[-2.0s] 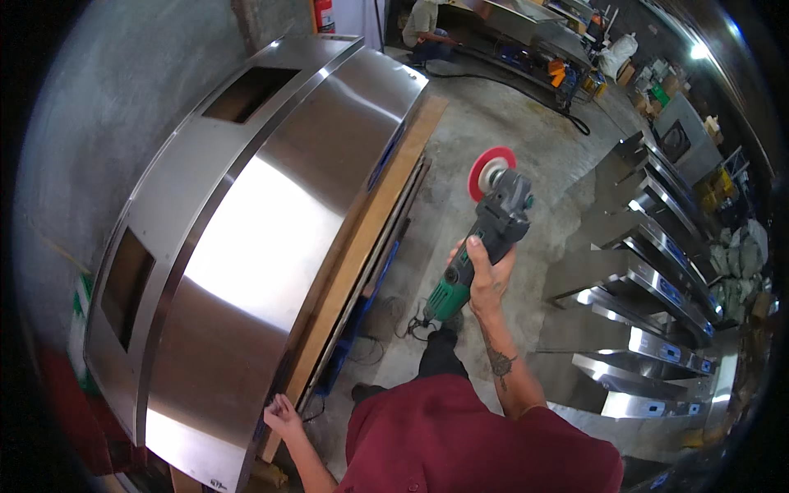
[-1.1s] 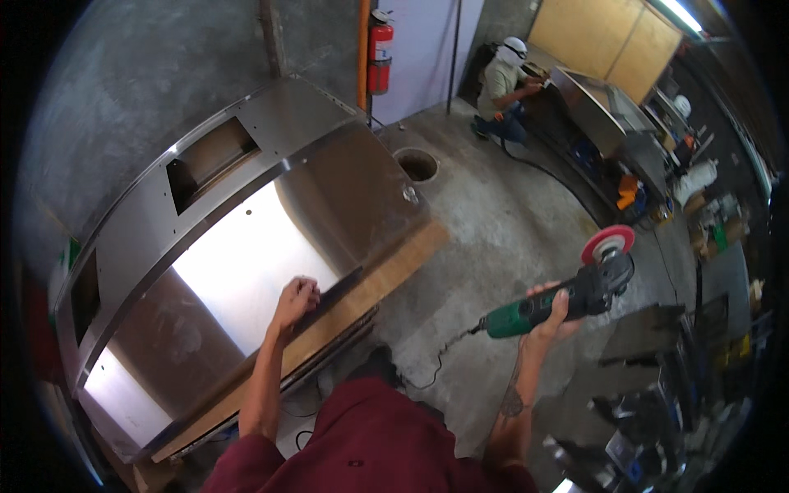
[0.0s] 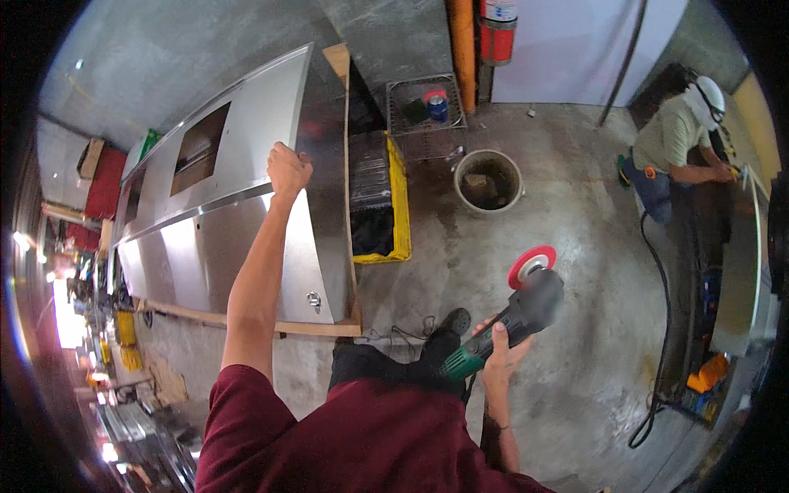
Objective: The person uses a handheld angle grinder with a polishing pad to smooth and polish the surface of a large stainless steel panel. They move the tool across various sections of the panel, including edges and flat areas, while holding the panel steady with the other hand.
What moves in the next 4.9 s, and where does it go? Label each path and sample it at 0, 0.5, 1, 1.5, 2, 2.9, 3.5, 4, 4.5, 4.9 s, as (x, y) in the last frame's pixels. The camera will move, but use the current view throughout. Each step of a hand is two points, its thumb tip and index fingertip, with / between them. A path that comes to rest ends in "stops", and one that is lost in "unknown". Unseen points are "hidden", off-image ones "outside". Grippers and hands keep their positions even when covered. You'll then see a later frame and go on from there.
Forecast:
green angle grinder with red polishing pad: (505, 323) (499, 294) (453, 321) (429, 359) (346, 388) (444, 331) (447, 325) (442, 324) stops
large stainless steel panel housing with cutouts: (222, 216) (244, 235) (264, 231) (258, 219) (258, 219) (265, 211) (265, 219) (272, 215) (265, 201) (265, 203)
left hand: (300, 154)/(283, 150) (344, 160)/(325, 158) (373, 154)/(353, 147) (387, 413)/(396, 359) (310, 405)/(316, 383) (345, 167)/(326, 150) (362, 165)/(345, 152) (369, 148)/(352, 134) (360, 140)/(345, 118) (365, 142)/(349, 123)
right hand: (499, 318)/(513, 307) (488, 296)/(504, 283) (435, 320)/(464, 304) (428, 365)/(441, 334) (365, 382)/(375, 377) (445, 316)/(462, 311) (443, 315)/(460, 312) (442, 311)/(459, 308) stops

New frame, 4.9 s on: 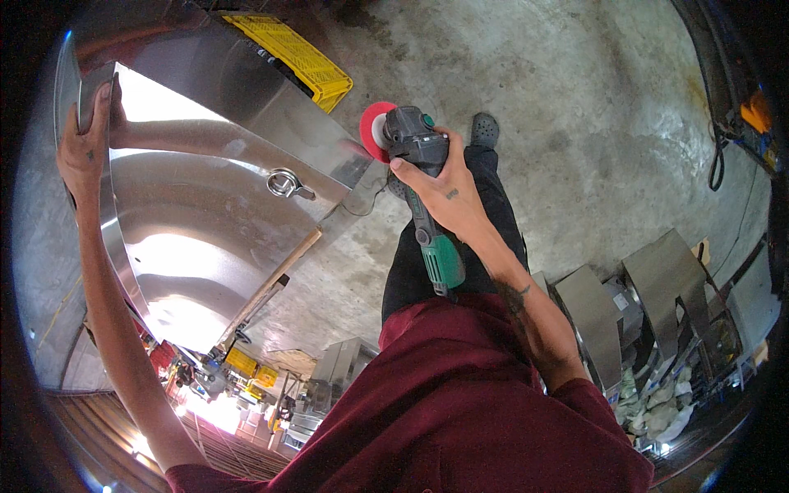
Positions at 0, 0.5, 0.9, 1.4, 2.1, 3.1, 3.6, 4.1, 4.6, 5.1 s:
green angle grinder with red polishing pad: (418, 187) (416, 192) (412, 202) (413, 197) (422, 186) (420, 192) (417, 201) (412, 215) (420, 196) (418, 197)
large stainless steel panel housing with cutouts: (185, 203) (187, 202) (190, 202) (189, 203) (165, 202) stops
left hand: (107, 99)/(89, 109) (105, 101)/(87, 107) (105, 101)/(83, 99) (106, 99)/(89, 108) (100, 97)/(89, 105) (101, 106)/(83, 115) (101, 102)/(86, 114) (101, 111)/(76, 119) (100, 107)/(79, 115) (105, 109)/(85, 115)
right hand: (395, 163)/(436, 133) (391, 175)/(434, 136) (383, 199)/(430, 150) (387, 183)/(431, 145) (402, 165)/(440, 134) (397, 172)/(435, 140) (393, 188)/(437, 145) (386, 216)/(430, 163) (401, 170)/(436, 149) (397, 176)/(433, 149)

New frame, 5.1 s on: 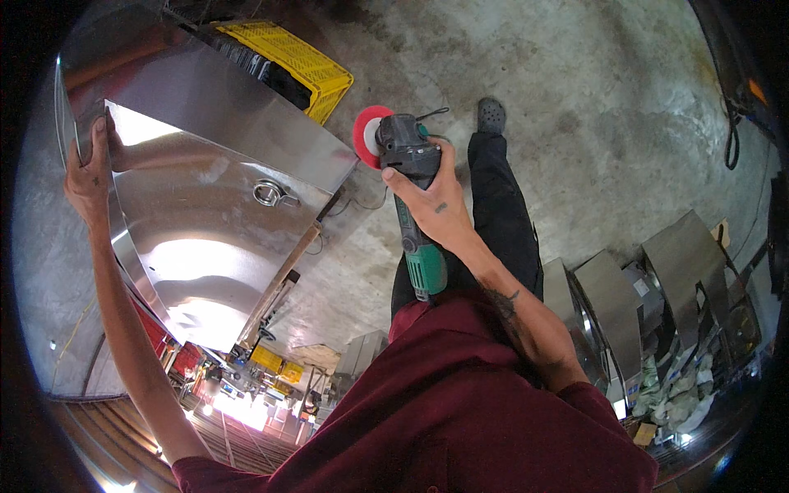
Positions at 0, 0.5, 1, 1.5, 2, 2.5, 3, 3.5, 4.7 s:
green angle grinder with red polishing pad: (411, 192) (403, 212) (410, 197) (410, 193) (405, 193) (394, 220) (414, 196) stops
right hand: (386, 172)/(425, 142) (375, 209)/(418, 164) (387, 177)/(426, 150) (386, 179)/(431, 147) (383, 185)/(428, 151) (362, 230)/(415, 174) (396, 167)/(432, 150) (390, 170)/(419, 146) (393, 174)/(428, 146)

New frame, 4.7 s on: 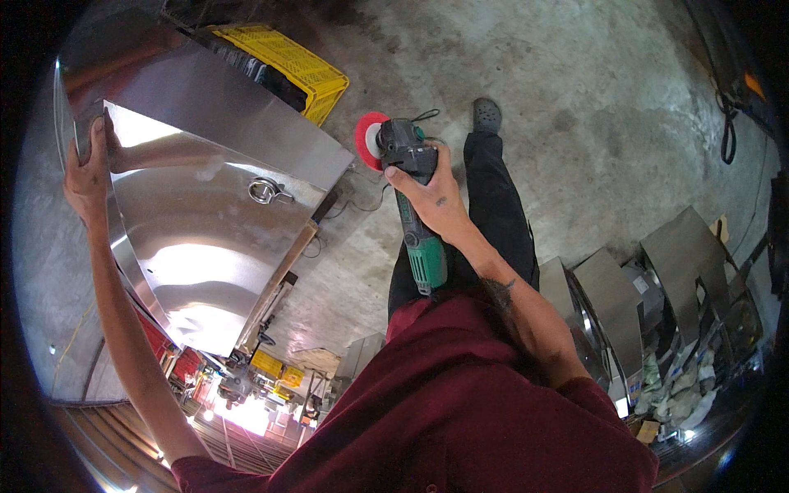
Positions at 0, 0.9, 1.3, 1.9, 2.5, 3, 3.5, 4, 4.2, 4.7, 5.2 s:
green angle grinder with red polishing pad: (411, 192) (404, 190) (395, 209) (406, 192) (403, 183) (396, 198) (397, 193) (408, 180) (403, 184) (389, 207) (405, 183)
right hand: (387, 172)/(422, 144) (377, 179)/(418, 143) (367, 214)/(409, 161) (382, 180)/(421, 145) (380, 173)/(421, 134) (370, 200)/(415, 148) (372, 193)/(415, 143) (384, 172)/(425, 136) (381, 177)/(422, 140) (365, 218)/(410, 156) (381, 174)/(421, 134)

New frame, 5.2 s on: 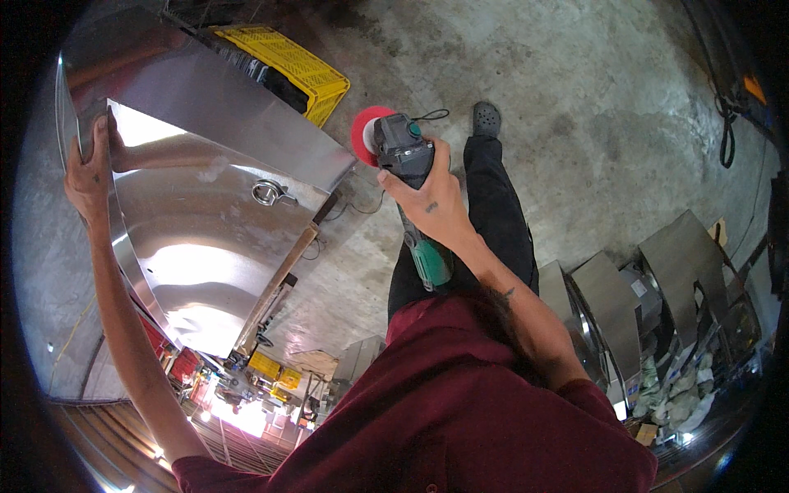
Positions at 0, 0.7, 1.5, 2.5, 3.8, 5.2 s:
left hand: (103, 134)/(81, 138) (105, 133)/(89, 145) (104, 132)/(81, 140) (103, 129)/(82, 141) (101, 121)/(75, 133) (100, 116)/(84, 130)
right hand: (383, 177)/(422, 138) (374, 190)/(418, 142) (387, 167)/(426, 138) (382, 185)/(423, 149) (398, 157)/(430, 144) (370, 154)/(410, 130)

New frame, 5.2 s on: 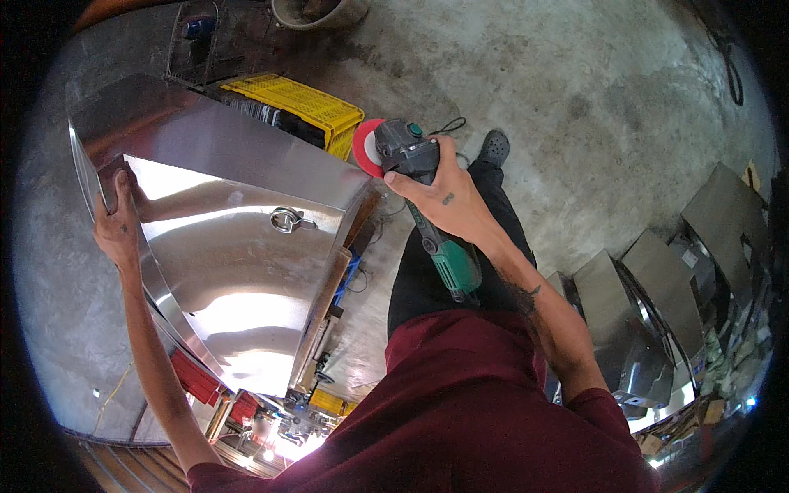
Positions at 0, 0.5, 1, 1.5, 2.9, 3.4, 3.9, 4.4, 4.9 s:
green angle grinder with red polishing pad: (422, 197) (419, 199) (399, 215) (425, 191) (433, 290) (466, 304) (443, 268) (439, 272) (440, 279)
large stainless steel panel housing with cutouts: (216, 259) (217, 259) (217, 258) (210, 264) (219, 290) (220, 294) (241, 282) stops
left hand: (126, 177)/(113, 191) (128, 178)/(109, 184) (130, 176)/(112, 184) (119, 185)/(102, 200) (170, 251)/(163, 251) (153, 265)/(141, 275) (167, 250)/(150, 260) (163, 254)/(152, 262) (160, 257)/(150, 272)
right hand: (391, 178)/(428, 147) (389, 185)/(426, 149) (370, 219)/(409, 160) (396, 164)/(430, 146) (436, 278)/(452, 253) (470, 297)/(484, 267) (446, 264)/(471, 232) (441, 266)/(468, 235) (437, 279)/(471, 242)

